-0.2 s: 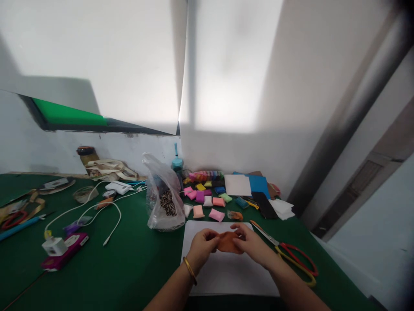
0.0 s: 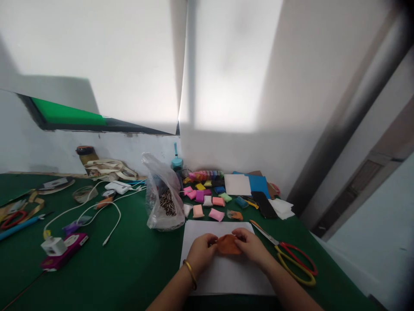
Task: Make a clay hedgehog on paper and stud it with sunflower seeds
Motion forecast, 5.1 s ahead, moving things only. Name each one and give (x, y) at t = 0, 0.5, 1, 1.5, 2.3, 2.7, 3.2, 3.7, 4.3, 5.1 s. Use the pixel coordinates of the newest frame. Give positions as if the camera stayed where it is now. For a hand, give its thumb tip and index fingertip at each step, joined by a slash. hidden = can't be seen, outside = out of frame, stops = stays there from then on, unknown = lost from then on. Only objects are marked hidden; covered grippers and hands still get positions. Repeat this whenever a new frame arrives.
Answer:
left hand: (217, 245)/(219, 239) (232, 265)/(235, 244) (236, 278)/(232, 245) (229, 260)/(226, 235) (215, 236)/(220, 228) (221, 271)/(231, 255) (222, 273)/(227, 258) (228, 277)/(232, 253) (216, 259)/(223, 247) (184, 220)/(185, 217)
right hand: (236, 240)/(232, 234) (238, 242)/(232, 233) (241, 251)/(234, 238) (244, 248)/(235, 235) (245, 250)/(236, 237) (241, 265)/(231, 257) (245, 258)/(238, 252) (239, 268)/(230, 248) (227, 263)/(222, 237) (234, 237)/(232, 222)

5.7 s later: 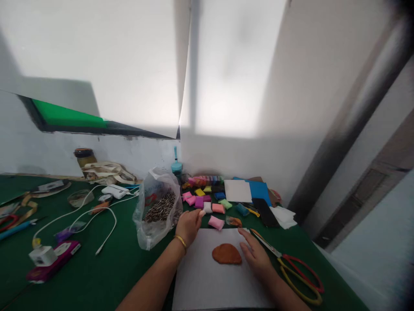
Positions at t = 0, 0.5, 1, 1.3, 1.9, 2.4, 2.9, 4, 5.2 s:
peach clay packet: (201, 213) (206, 229) (203, 228) (205, 230) (215, 234) (218, 235) (210, 230) (211, 236) (214, 239)
left hand: (203, 216)/(205, 215) (200, 226)/(203, 225) (198, 225)/(198, 222) (200, 226)/(200, 223) (210, 234)/(209, 233) (212, 238)/(211, 244) (215, 244)/(214, 248) (212, 237)/(210, 242) (216, 240)/(217, 240)
right hand: (242, 243)/(238, 231) (240, 231)/(232, 221) (225, 258)/(218, 247) (219, 264)/(214, 245) (217, 235)/(216, 223) (224, 232)/(222, 221) (214, 237)/(213, 241) (215, 253)/(214, 226) (217, 242)/(218, 245)

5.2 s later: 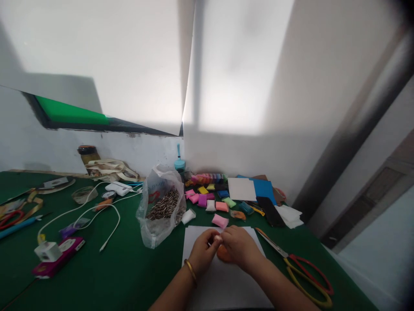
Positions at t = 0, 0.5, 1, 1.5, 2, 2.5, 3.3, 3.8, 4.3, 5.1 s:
peach clay packet: (219, 238) (218, 234) (218, 237) (216, 234) (223, 233) (226, 232) (244, 222) stops
small peach clay piece: hidden hidden hidden hidden hidden (206, 231) hidden hidden hidden (222, 238)
left hand: (221, 239)/(221, 239) (216, 233)/(217, 235) (217, 234)/(216, 236) (215, 233)/(212, 235) (217, 237)/(219, 239) (215, 229)/(212, 227) (225, 226)/(232, 220) (210, 217)/(228, 215) unknown
right hand: (222, 240)/(223, 244) (220, 235)/(221, 246) (219, 236)/(221, 243) (219, 239)/(220, 242) (223, 232)/(221, 240) (221, 235)/(220, 237) (224, 225)/(223, 208) (211, 247)/(208, 220) (214, 247)/(212, 219) (223, 240)/(222, 235)

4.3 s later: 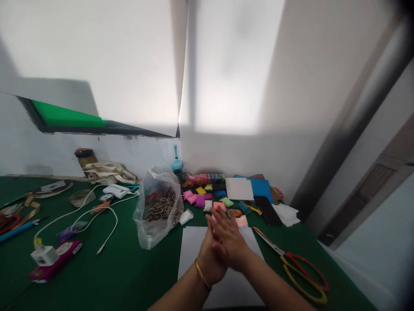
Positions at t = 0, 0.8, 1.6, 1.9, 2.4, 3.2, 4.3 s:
small peach clay piece: hidden (219, 238) (208, 236) (211, 233) (209, 230) hidden hidden
peach clay scrap: hidden hidden (224, 238) (235, 222) (230, 220) stops
right hand: (211, 248)/(208, 220) (219, 241)/(219, 235) (229, 236)/(227, 237) (240, 220)/(237, 218) (235, 217)/(231, 213) (209, 262)/(209, 226) (221, 244)/(220, 247)

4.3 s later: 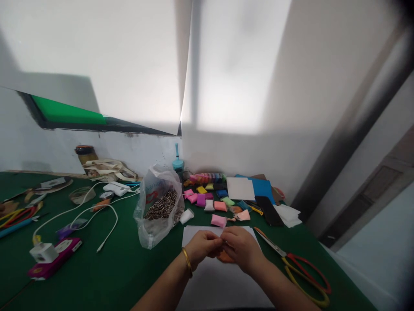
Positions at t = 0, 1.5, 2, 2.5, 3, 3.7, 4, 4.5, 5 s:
right hand: (222, 243)/(222, 247) (210, 260)/(209, 223) (217, 249)/(216, 221) (222, 246)/(219, 242) (222, 247)/(219, 241) (221, 249)/(219, 244) (222, 247)/(221, 243) (222, 249)/(220, 240) (223, 250)/(220, 247)

